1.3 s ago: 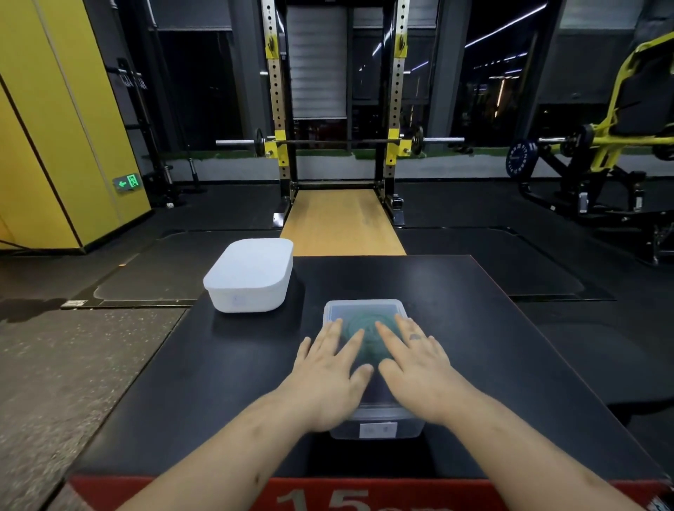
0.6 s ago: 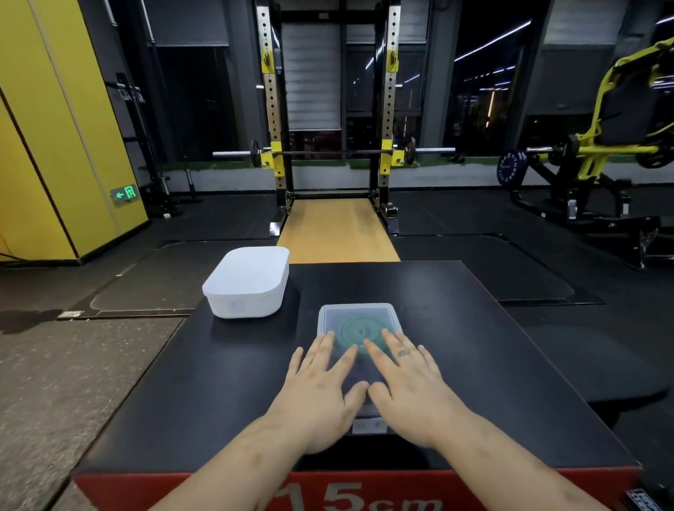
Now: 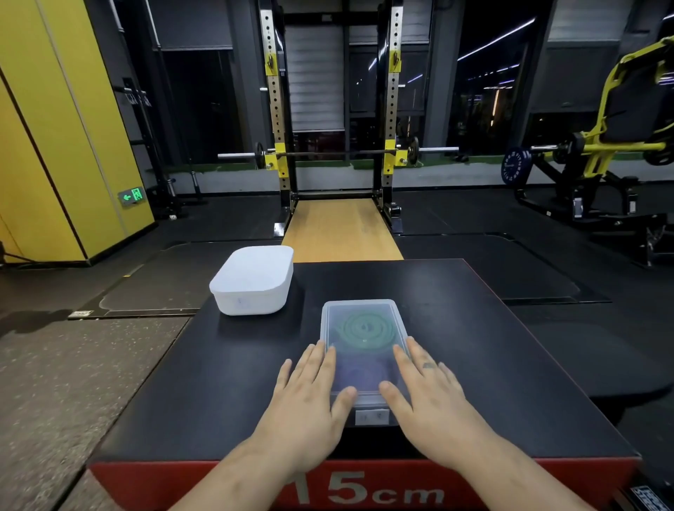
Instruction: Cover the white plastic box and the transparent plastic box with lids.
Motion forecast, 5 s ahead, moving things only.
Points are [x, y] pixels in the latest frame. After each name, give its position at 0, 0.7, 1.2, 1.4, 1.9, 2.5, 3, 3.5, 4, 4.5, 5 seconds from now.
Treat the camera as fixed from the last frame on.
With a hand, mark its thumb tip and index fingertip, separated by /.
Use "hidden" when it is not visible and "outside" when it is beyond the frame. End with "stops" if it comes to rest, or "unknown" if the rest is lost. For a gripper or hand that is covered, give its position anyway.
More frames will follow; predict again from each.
transparent plastic box with lid: [365, 358] [365, 358] [365, 358] [365, 358] [365, 358] [365, 358] [365, 358] [365, 358] [369, 356] [394, 335] [426, 312]
left hand: [349, 384]/[331, 342] [347, 374]/[326, 326] [342, 342]/[329, 311] [336, 339]/[330, 314] [345, 325]/[341, 295] [347, 329]/[348, 292] [353, 350]/[341, 313] [370, 390]/[338, 333] [374, 388]/[344, 332] [404, 358]/[373, 313] [439, 327]/[409, 293]
right hand: [385, 378]/[397, 338] [385, 377]/[404, 326] [387, 337]/[396, 311] [386, 339]/[395, 315] [376, 319]/[387, 299] [373, 320]/[377, 297] [378, 342]/[386, 309] [374, 382]/[389, 331] [378, 380]/[390, 331] [405, 353]/[417, 313] [439, 326]/[447, 294]

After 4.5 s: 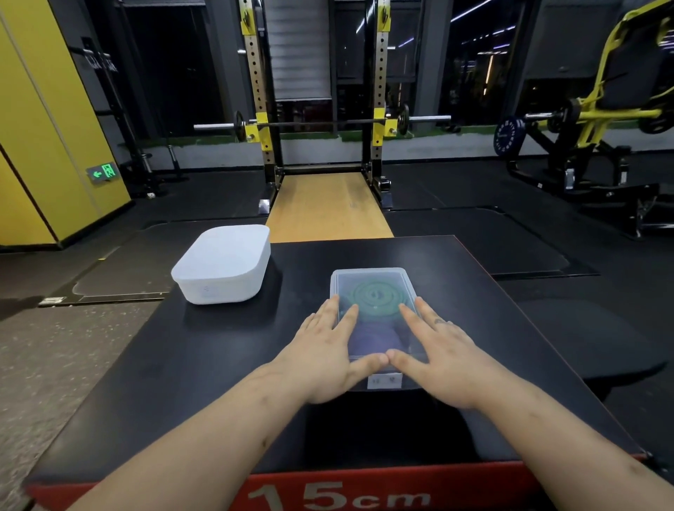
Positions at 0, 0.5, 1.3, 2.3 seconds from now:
transparent plastic box with lid: [377, 326] [414, 297] [436, 261] [441, 252]
left hand: [387, 354]/[353, 301] [428, 316]/[394, 276] [451, 269]/[418, 245] [427, 255]/[415, 237]
right hand: [389, 348]/[402, 300] [427, 314]/[437, 277] [447, 267]/[451, 244] [439, 255]/[441, 229]

